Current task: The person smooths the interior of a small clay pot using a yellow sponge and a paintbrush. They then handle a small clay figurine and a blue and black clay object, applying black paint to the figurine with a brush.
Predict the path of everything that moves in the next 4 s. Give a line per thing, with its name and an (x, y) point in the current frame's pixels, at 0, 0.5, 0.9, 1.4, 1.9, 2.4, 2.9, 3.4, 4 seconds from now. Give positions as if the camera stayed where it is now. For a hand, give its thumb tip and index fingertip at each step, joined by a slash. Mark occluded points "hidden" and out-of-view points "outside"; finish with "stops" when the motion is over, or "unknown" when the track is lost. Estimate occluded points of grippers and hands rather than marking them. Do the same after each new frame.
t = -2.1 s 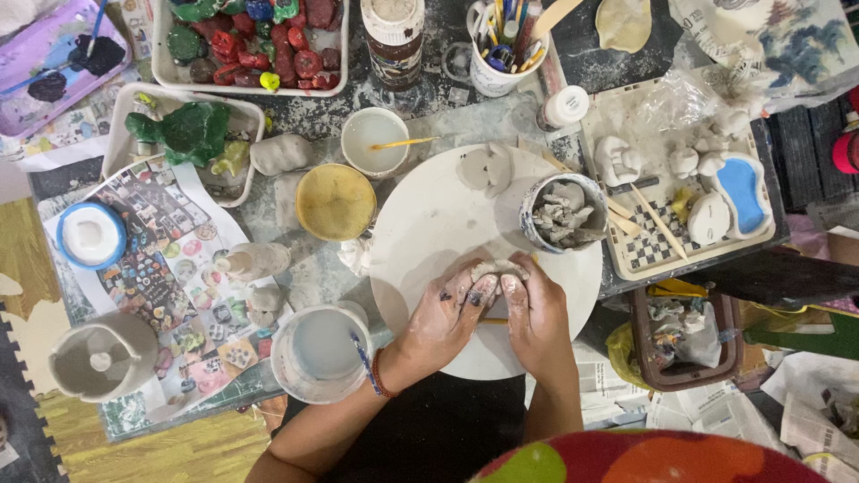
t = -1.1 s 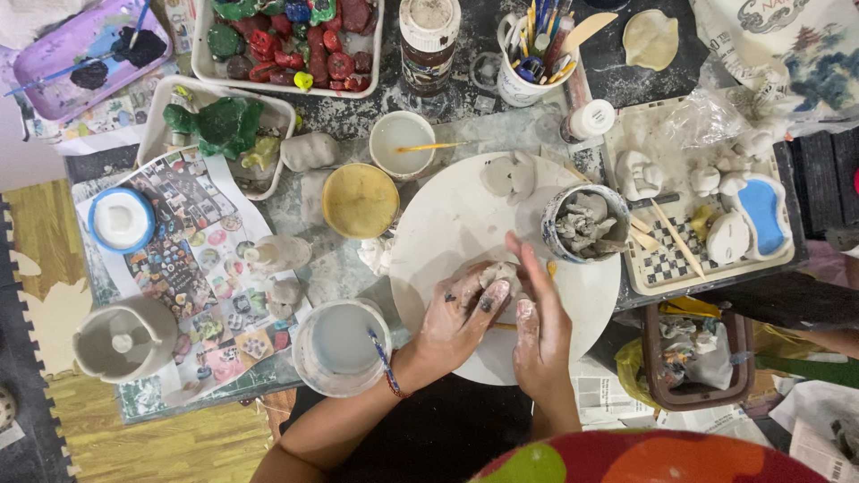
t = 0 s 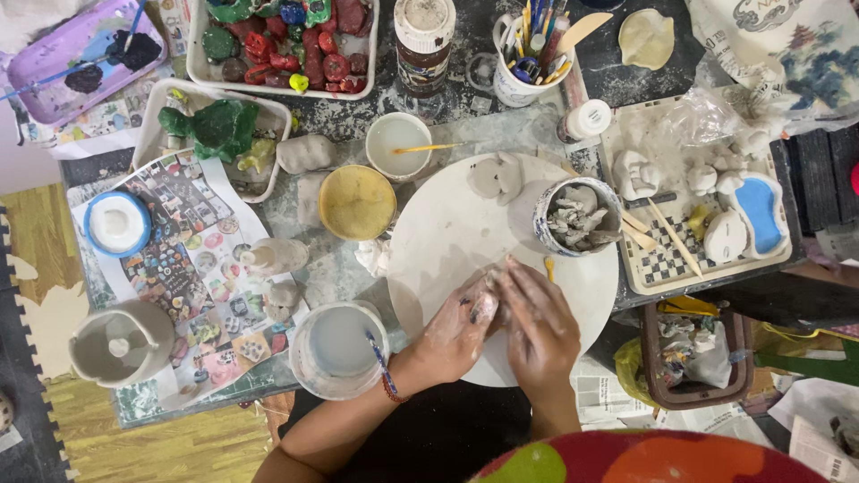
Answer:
small grey clay lump: (498, 293) (512, 291) (520, 298) (512, 295) (515, 289) hidden hidden hidden (497, 267)
left hand: (493, 305)/(503, 272) (504, 311)/(516, 286) (510, 301)/(519, 319) (504, 295)/(518, 287) (506, 304)/(513, 267) (518, 275)/(534, 228) (523, 249)/(537, 218) (515, 240)/(513, 184) (557, 413)/(509, 314)
right hand: (510, 298)/(505, 274) (507, 312)/(512, 262) (496, 311)/(509, 269) (511, 290)/(500, 261) (522, 277)/(517, 263) (531, 281)/(531, 266) (557, 252)/(547, 241) (535, 219)/(522, 186) (530, 302)/(527, 295)

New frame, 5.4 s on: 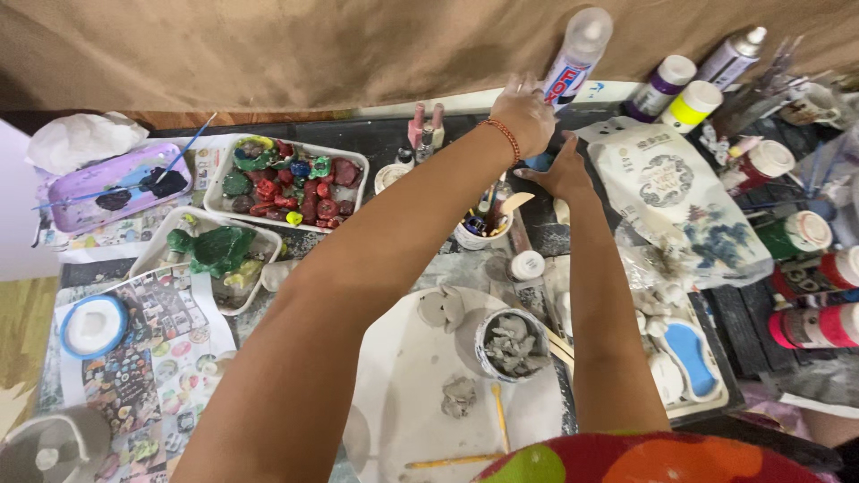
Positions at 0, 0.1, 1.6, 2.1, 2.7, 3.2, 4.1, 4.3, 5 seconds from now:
blue and black clay pond dish: (540, 160) (541, 155) outside outside outside outside outside outside outside
tall Fox-labelled spray can: (574, 60) (578, 61) outside stops
left hand: (543, 129)/(544, 107) (544, 125)/(560, 85) outside outside outside outside outside outside outside
right hand: (515, 173)/(566, 125) (517, 171)/(564, 127) outside outside outside outside outside outside outside

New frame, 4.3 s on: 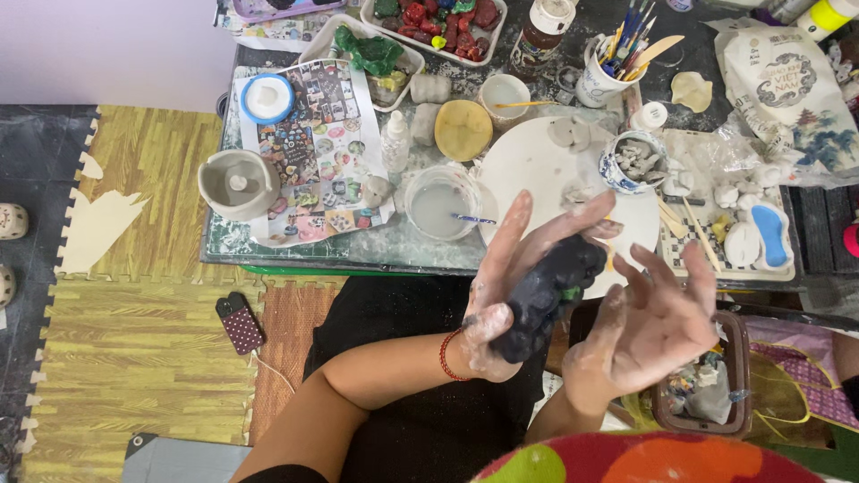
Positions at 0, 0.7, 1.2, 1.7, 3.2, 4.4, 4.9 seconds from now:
blue and black clay pond dish: (546, 298) (564, 278) (569, 289) (632, 307) (518, 201) (501, 201) (501, 201)
left hand: (498, 304)/(520, 193) (503, 218)/(600, 181) (521, 229)/(598, 195) (528, 276)/(581, 283) (486, 286)/(500, 276) (465, 285)/(482, 235) (412, 165)/(418, 144)
right hand: (618, 316)/(658, 289) (614, 331)/(677, 302) (514, 337)/(653, 285) (584, 316)/(686, 311) (494, 232)/(538, 171) (489, 248)/(484, 218) (492, 176)/(493, 175)

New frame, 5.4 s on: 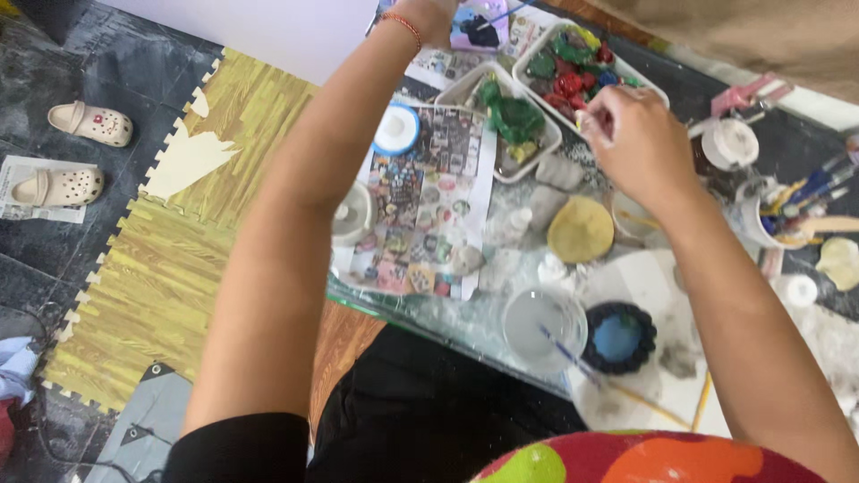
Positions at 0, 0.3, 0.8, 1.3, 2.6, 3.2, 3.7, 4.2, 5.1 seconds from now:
purple paint palette tray: (470, 27) (461, 38) (469, 43) (606, 181) (754, 381) (700, 277) (658, 275) (670, 284) (646, 293)
thin blue paintbrush: (502, 16) (502, 16) (507, 25) (734, 178) outside outside outside (795, 470) (554, 316)
thin blue paintbrush: hidden hidden hidden hidden (653, 261) (691, 279) (652, 276) (660, 283) (643, 294)
left hand: (450, 43)/(458, 8) (446, 72)/(460, 11) (455, 71)/(441, 39) (537, 240)/(649, 127) (660, 411)/(825, 370) (641, 318)/(754, 253) (619, 318)/(697, 247) (637, 320)/(705, 256) (641, 279)/(674, 250)
right hand: (583, 121)/(594, 117) (551, 106)/(561, 102) (572, 130)/(580, 120) (725, 216)/(708, 192) outside outside outside outside/(809, 481) (583, 382)/(585, 365)

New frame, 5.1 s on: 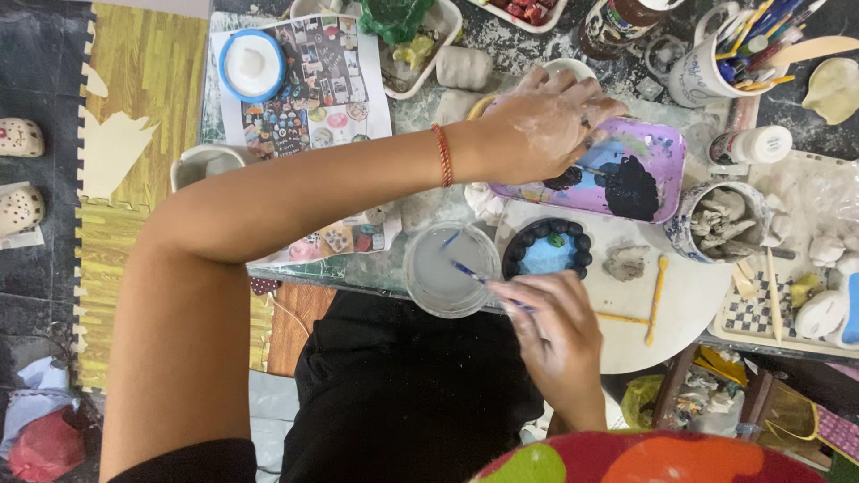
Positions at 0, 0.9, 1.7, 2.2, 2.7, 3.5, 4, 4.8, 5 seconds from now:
purple paint palette tray: (591, 168) (593, 165) (660, 314) (611, 425) (593, 387) (603, 351) (588, 375) (593, 405) (599, 419)
thin blue paintbrush: (588, 169) (564, 167) (571, 324) (564, 455) (557, 421) (521, 434) (550, 414) (659, 482) outside
dark blue speckled paintbrush: (491, 286) (586, 307) (780, 418) outside (670, 456) (513, 352) (507, 290) stops
left hand: (583, 152)/(619, 102) (571, 126)/(583, 110) (599, 265)/(622, 237) (566, 411)/(590, 379) (547, 382)/(563, 351) (527, 370)/(545, 325) (540, 378)/(553, 342) (542, 414)/(557, 377) (539, 422)/(558, 389)
right hand: (505, 302)/(502, 286) (700, 350)/(672, 326) outside outside outside (541, 431)/(549, 408) (588, 455)/(573, 435) outside/(663, 481) outside

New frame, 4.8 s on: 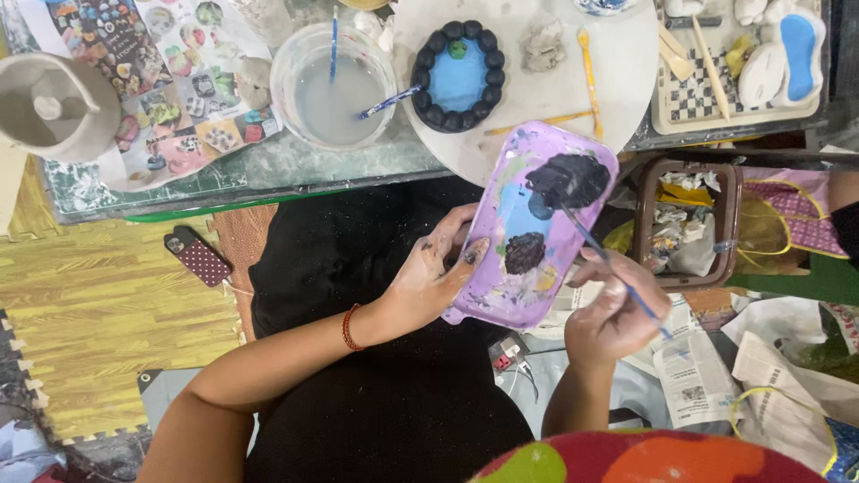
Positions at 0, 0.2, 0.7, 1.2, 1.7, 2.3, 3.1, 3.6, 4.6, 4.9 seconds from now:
purple paint palette tray: (534, 224) (543, 235) (545, 235) (543, 238) (537, 242) (535, 239) (533, 238) (530, 233) (534, 242) (525, 239)
thin blue paintbrush: (617, 272) (646, 287) (633, 293) (616, 313) (618, 312) (598, 312) (606, 317) (591, 310) (612, 315) (623, 307)
left hand: (485, 252)/(491, 212) (486, 262)/(494, 221) (485, 262)/(496, 226) (488, 262)/(496, 227) (486, 262)/(495, 225) (484, 266)/(490, 226) (482, 267)/(485, 225) (479, 272)/(486, 221) (477, 276)/(485, 226) (475, 266)/(478, 223)
right hand: (611, 283)/(622, 271) (643, 295)/(652, 283) (630, 297)/(644, 291) (605, 314)/(620, 293) (602, 314)/(617, 291) (588, 301)/(593, 284) (595, 312)/(603, 289) (581, 308)/(590, 290) (594, 312)/(610, 298) (612, 314)/(628, 291)

